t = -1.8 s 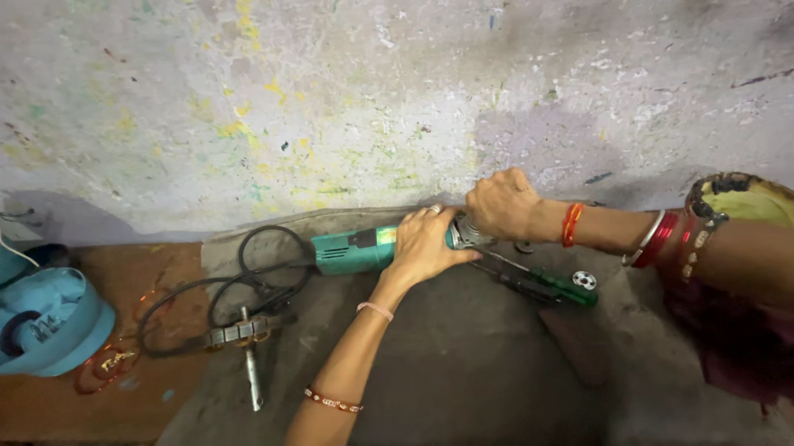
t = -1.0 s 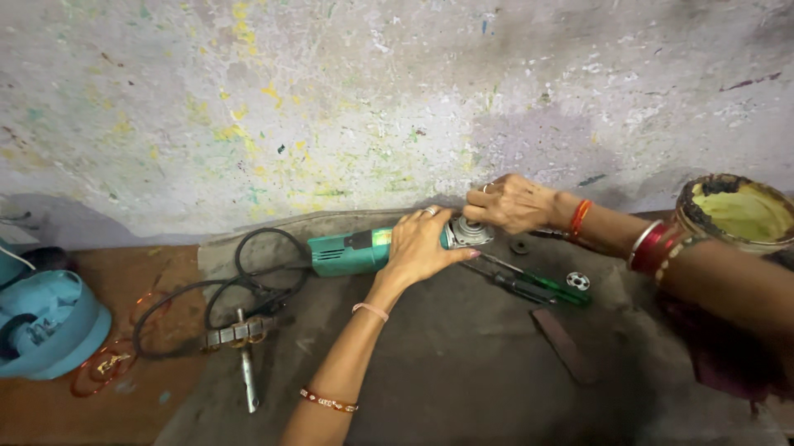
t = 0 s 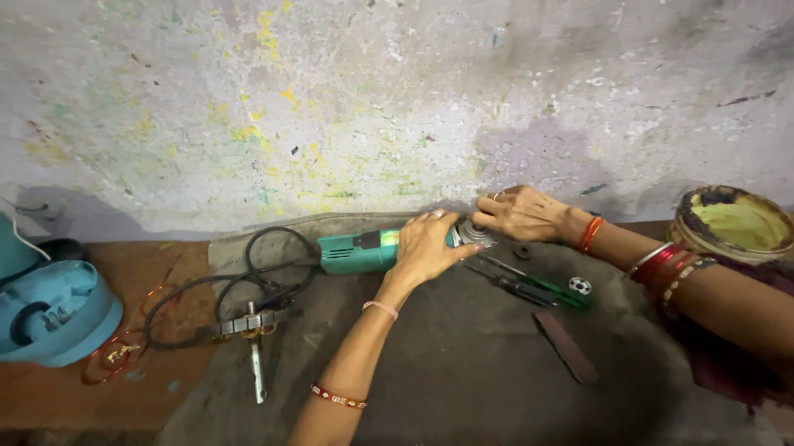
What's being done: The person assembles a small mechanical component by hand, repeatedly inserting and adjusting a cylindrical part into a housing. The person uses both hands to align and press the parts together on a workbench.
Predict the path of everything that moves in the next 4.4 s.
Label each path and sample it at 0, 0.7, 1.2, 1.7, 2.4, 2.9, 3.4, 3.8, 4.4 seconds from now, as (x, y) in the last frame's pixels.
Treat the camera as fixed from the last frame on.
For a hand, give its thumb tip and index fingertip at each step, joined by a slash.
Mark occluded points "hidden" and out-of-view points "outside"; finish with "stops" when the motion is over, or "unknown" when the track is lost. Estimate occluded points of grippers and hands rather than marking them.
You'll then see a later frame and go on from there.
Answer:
small piece of reddish sandpaper: hidden hidden (478, 226) (485, 220) (494, 213) hidden hidden hidden hidden
left hand: (480, 249)/(458, 217) (477, 249)/(457, 218) (478, 264)/(458, 219) (481, 261)/(461, 221) (493, 221)/(485, 209) (486, 224)/(476, 218) (472, 218)/(481, 209) (488, 220)/(478, 216) (481, 220)/(481, 210)
right hand: (495, 224)/(485, 217) (486, 227)/(495, 221) (490, 216)/(491, 212) (471, 226)/(497, 222) (504, 212)/(488, 220) (493, 230)/(483, 214) (494, 228)/(485, 214) (484, 250)/(482, 216) (485, 249)/(486, 212)

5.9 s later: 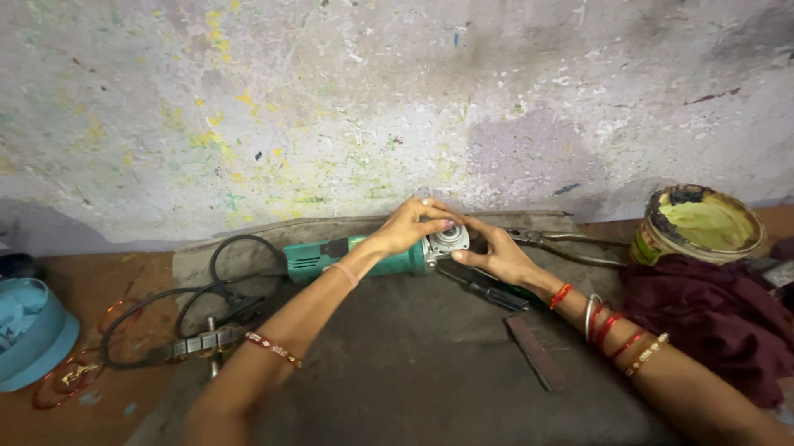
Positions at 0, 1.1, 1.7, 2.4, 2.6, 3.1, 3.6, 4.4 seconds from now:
small piece of reddish sandpaper: (448, 228) hidden (449, 218) (448, 225) (448, 224) (451, 214) (447, 222) (458, 214)
left hand: (449, 227)/(458, 223) (446, 247)/(437, 208) (455, 263)/(426, 197) (457, 259)/(427, 198) (457, 258)/(426, 198) (457, 258)/(428, 200) stops
right hand: (455, 258)/(457, 220) (466, 241)/(462, 205) (456, 227)/(438, 229) (455, 229)/(440, 230) (456, 230)/(447, 232) (463, 224)/(451, 219) (445, 231)/(455, 225) (459, 210)/(453, 212)

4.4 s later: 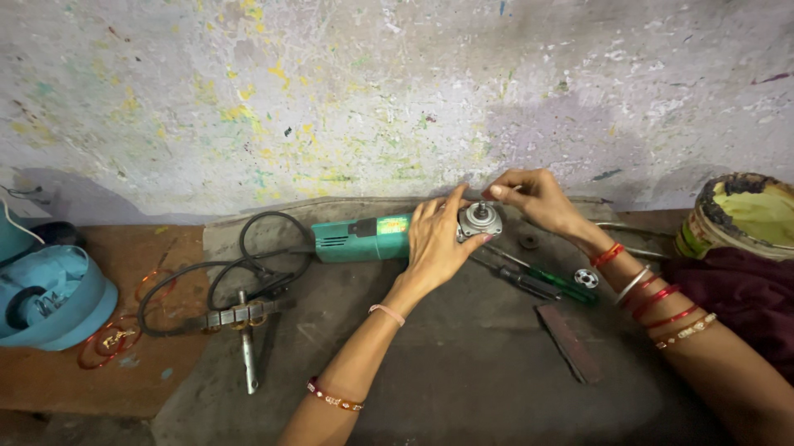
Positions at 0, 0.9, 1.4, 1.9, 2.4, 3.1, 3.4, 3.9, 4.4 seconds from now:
left hand: (486, 239)/(462, 183) (486, 238)/(459, 179) (474, 215)/(486, 205) (480, 204)/(489, 198) (494, 206)/(466, 206) (478, 210)/(490, 201) (489, 209)/(482, 199) (481, 203)/(489, 193) (491, 204)/(481, 202)
right hand: (490, 190)/(484, 192) (486, 207)/(478, 209) (511, 189)/(492, 183) (501, 236)/(484, 207) (500, 237)/(484, 208) (501, 238)/(490, 215) (502, 237)/(489, 212) stops

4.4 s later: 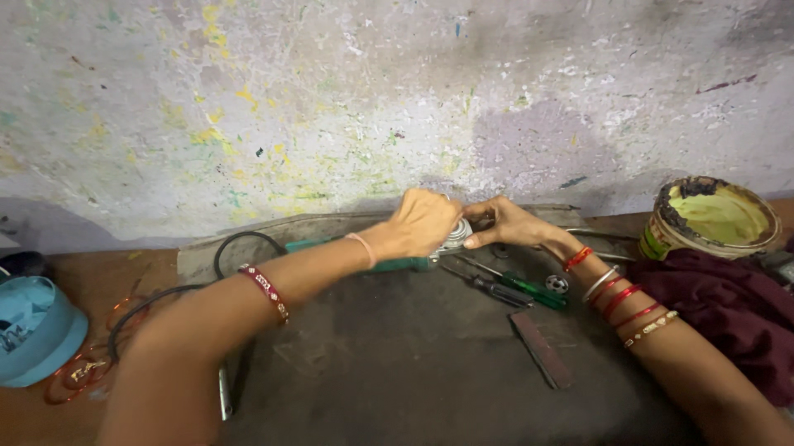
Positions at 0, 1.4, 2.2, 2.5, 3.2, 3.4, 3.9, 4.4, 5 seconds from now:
left hand: (456, 219)/(448, 218) (463, 222)/(454, 207) (463, 215)/(443, 225) (458, 224)/(451, 206) (449, 223)/(455, 206) (444, 220)/(455, 211) (461, 214)/(437, 217) (444, 219)/(459, 206) (456, 217)/(445, 214)

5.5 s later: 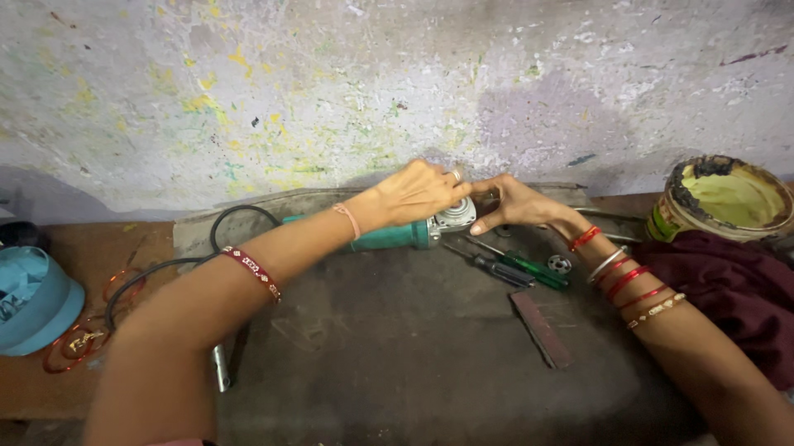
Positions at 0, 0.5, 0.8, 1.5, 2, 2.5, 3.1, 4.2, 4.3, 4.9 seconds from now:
left hand: (449, 196)/(455, 184) (464, 197)/(447, 195) (473, 190)/(438, 195) (450, 197)/(458, 189) (460, 209)/(455, 188) (440, 197)/(459, 187) (464, 190)/(434, 205) (457, 222)/(439, 196) (456, 222)/(441, 197) (454, 229)/(433, 186)
right hand: (474, 234)/(458, 203) (474, 235)/(453, 204) (473, 233)/(456, 203) (472, 235)/(452, 203) (474, 236)/(456, 202) (473, 236)/(453, 203) (476, 239)/(454, 202) (454, 210)/(453, 194) (455, 206)/(454, 192) (499, 240)/(503, 218)

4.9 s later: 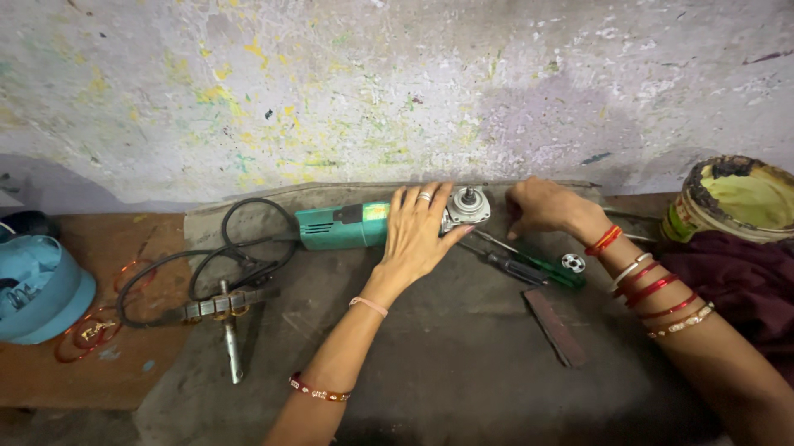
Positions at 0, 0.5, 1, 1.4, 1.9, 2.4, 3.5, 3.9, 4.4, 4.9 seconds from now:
round metal flange nut: (514, 225) (486, 173) (471, 186) (467, 191) stops
right hand: (515, 236)/(519, 214) (491, 188)/(485, 163) (475, 204)/(464, 173) (474, 207)/(466, 175) (483, 221)/(457, 162) (522, 188)/(481, 153) (520, 183)/(483, 156) (516, 191)/(478, 164) (523, 188)/(487, 174) (471, 209)/(460, 186)

